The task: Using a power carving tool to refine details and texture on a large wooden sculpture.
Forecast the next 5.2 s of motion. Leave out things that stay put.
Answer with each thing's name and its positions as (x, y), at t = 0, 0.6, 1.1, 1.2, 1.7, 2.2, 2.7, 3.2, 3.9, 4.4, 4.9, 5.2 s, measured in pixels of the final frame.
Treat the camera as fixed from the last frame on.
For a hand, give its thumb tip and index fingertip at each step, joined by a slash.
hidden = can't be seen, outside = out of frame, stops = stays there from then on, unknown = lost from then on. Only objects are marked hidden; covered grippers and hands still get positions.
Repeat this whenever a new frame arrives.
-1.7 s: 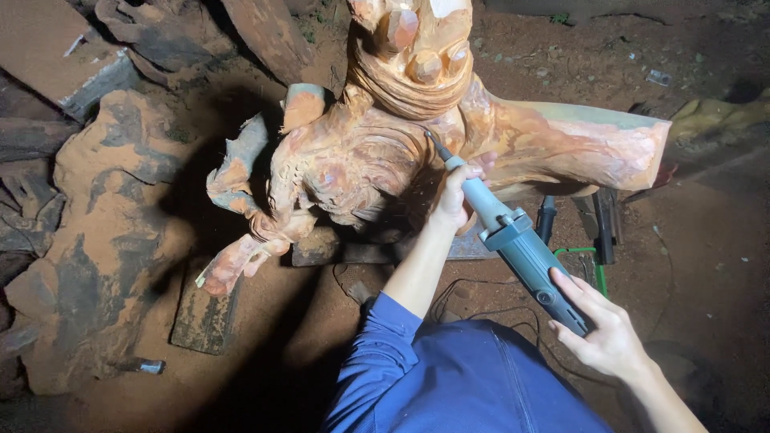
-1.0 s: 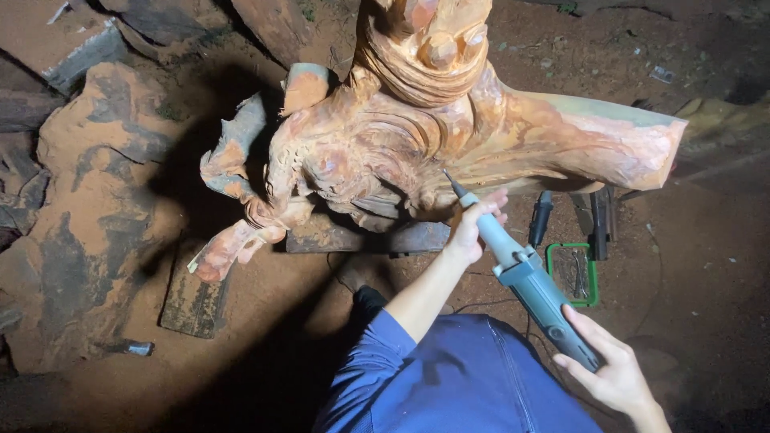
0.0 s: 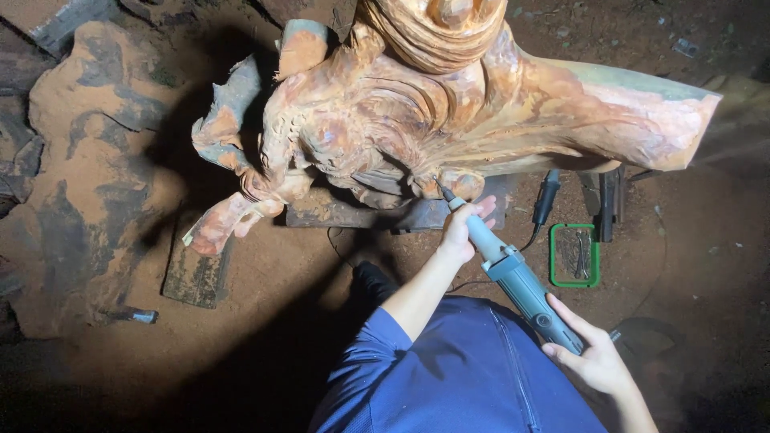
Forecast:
teal and silver die grinder: (510, 272) (517, 282) (505, 279) (502, 280) (479, 260) (478, 260) (486, 283) (442, 283) (435, 279) (436, 285) (434, 277) (433, 278)
left hand: (481, 206)/(484, 200) (490, 215)/(491, 214) (478, 216)/(483, 213) (474, 216)/(478, 214) (452, 203)/(459, 207) (453, 206)/(451, 212) (467, 215)/(458, 206) (450, 221)/(440, 221) (447, 219)/(435, 218) (450, 228)/(439, 224) (449, 220)/(436, 217) (449, 223)/(437, 215)
right hand: (545, 348)/(551, 296) (555, 356)/(558, 306) (543, 350)/(545, 303) (541, 348)/(543, 301) (510, 327)/(512, 282) (511, 327)/(511, 282) (509, 348)/(519, 308) (447, 342)/(465, 312) (435, 339)/(455, 310) (434, 345)/(455, 317) (431, 338)/(452, 310) (431, 339)/(452, 312)

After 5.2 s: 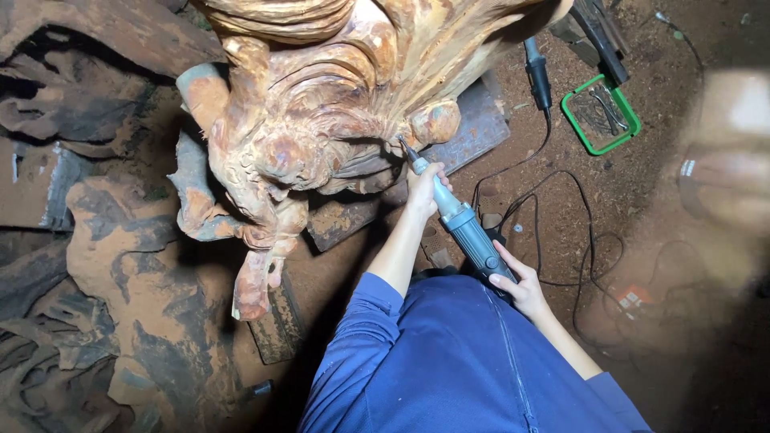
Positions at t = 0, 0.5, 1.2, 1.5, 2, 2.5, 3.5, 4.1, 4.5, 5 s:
teal and silver die grinder: (461, 223) (459, 215) (495, 205) (513, 155) (502, 143) (495, 150) (496, 136) stops
left hand: (446, 164)/(432, 164) (446, 158)/(437, 160) (466, 141)/(467, 143) (457, 113)/(459, 104) (446, 108)/(445, 114) (446, 111)/(444, 118) (441, 108)/(445, 96) stops
right hand: (489, 278)/(495, 243) (488, 273)/(494, 238) (534, 278)/(535, 221) (585, 212)/(553, 158) (580, 191)/(537, 139) (562, 203)/(523, 146) (565, 178)/(521, 129) (570, 178)/(525, 128) stops

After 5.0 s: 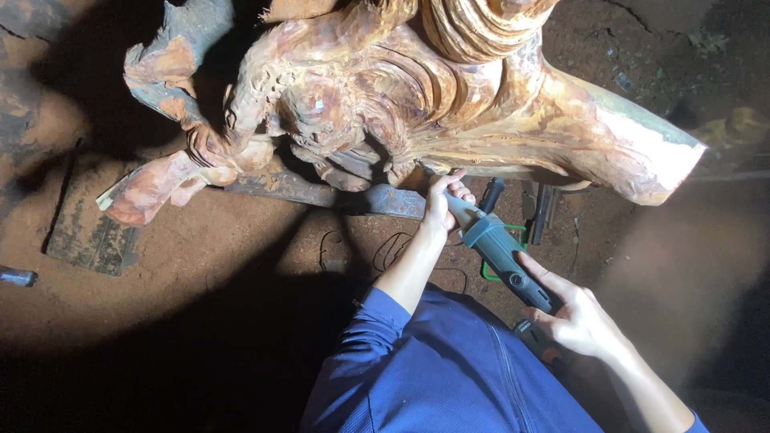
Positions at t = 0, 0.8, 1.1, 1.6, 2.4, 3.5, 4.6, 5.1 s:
teal and silver die grinder: (488, 236) (499, 252) (502, 270) (468, 281) (370, 228) (371, 230) (376, 230) (369, 228)
left hand: (457, 177)/(464, 171) (473, 188)/(475, 179) (478, 198)/(482, 190) (469, 207)/(471, 213) (392, 165)/(390, 148) (391, 165)/(390, 149) (400, 169)/(396, 154) (394, 168)/(389, 156)
right hand: (530, 315)/(522, 255) (539, 335)/(536, 275) (538, 346)/(543, 285) (476, 346)/(468, 298) (348, 291)/(367, 266) (358, 292)/(374, 265) stops

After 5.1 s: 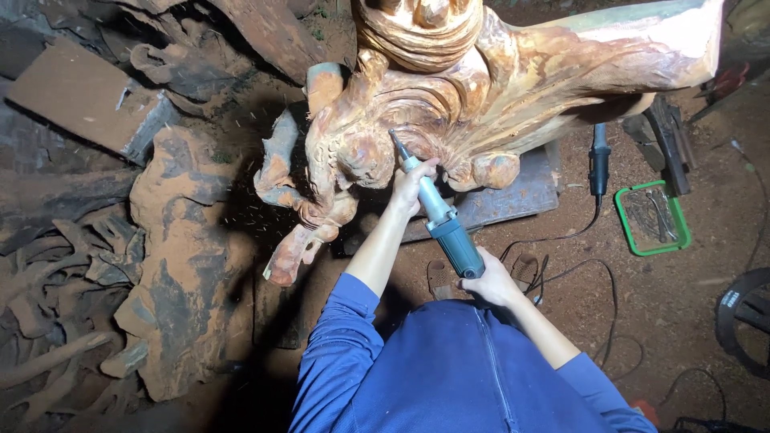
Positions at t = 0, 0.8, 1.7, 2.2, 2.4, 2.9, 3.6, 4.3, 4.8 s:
teal and silver die grinder: (444, 226) (454, 227) (458, 228) (448, 230) (448, 229) (452, 232) (460, 234) (446, 212) (449, 207)
left hand: (439, 169)/(435, 162) (455, 171)/(444, 168) (456, 172)/(450, 167) (440, 171)/(433, 167) (441, 170)/(433, 169) (451, 171)/(437, 171) (465, 172)/(448, 176) (428, 152)/(427, 148) (433, 148)/(423, 149)
right hand: (456, 284)/(464, 257) (460, 285)/(467, 261) (460, 286)/(469, 262) (453, 288)/(464, 258) (452, 286)/(461, 258) (454, 288)/(465, 261) (457, 288)/(469, 263) (464, 268)/(472, 235) (470, 264)/(476, 231)

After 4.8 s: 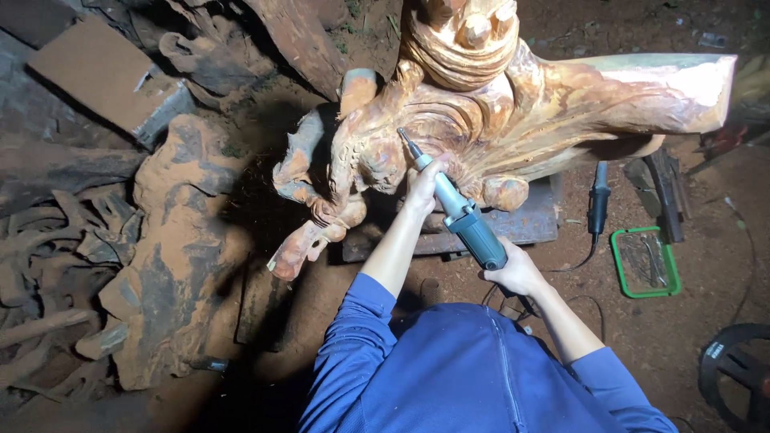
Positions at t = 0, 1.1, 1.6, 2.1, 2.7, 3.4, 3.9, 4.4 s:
left hand: (457, 159)/(445, 160) (461, 158)/(446, 160) (471, 156)/(461, 154) (452, 147)/(435, 155) (456, 151)/(448, 142) (462, 153)/(451, 156) stops
right hand: (478, 276)/(486, 246) (487, 272)/(487, 245) (479, 276)/(488, 237) (482, 263)/(491, 231) (483, 262)/(496, 231) (465, 268)/(475, 244) (458, 271)/(468, 248) (453, 273)/(463, 249)

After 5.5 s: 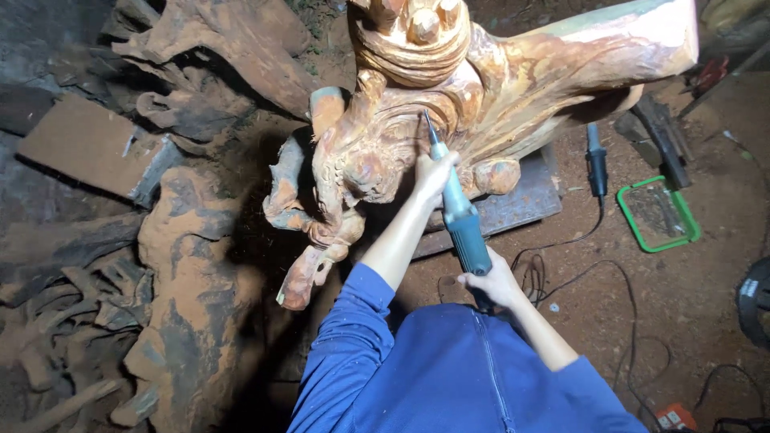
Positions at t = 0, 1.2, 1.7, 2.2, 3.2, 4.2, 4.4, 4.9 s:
teal and silver die grinder: (462, 218) (561, 160) (565, 153) (567, 150) (571, 151) (570, 156) stops
left hand: (463, 165)/(449, 160) (495, 117)/(496, 115) (500, 115)/(505, 108) (500, 116)/(503, 110) (503, 119)/(507, 109) (503, 127)/(510, 111) stops
right hand: (461, 281)/(472, 256) (644, 213)/(625, 167) (656, 203)/(632, 156) (661, 194)/(635, 149) (668, 193)/(638, 146) (663, 200)/(633, 153) stops

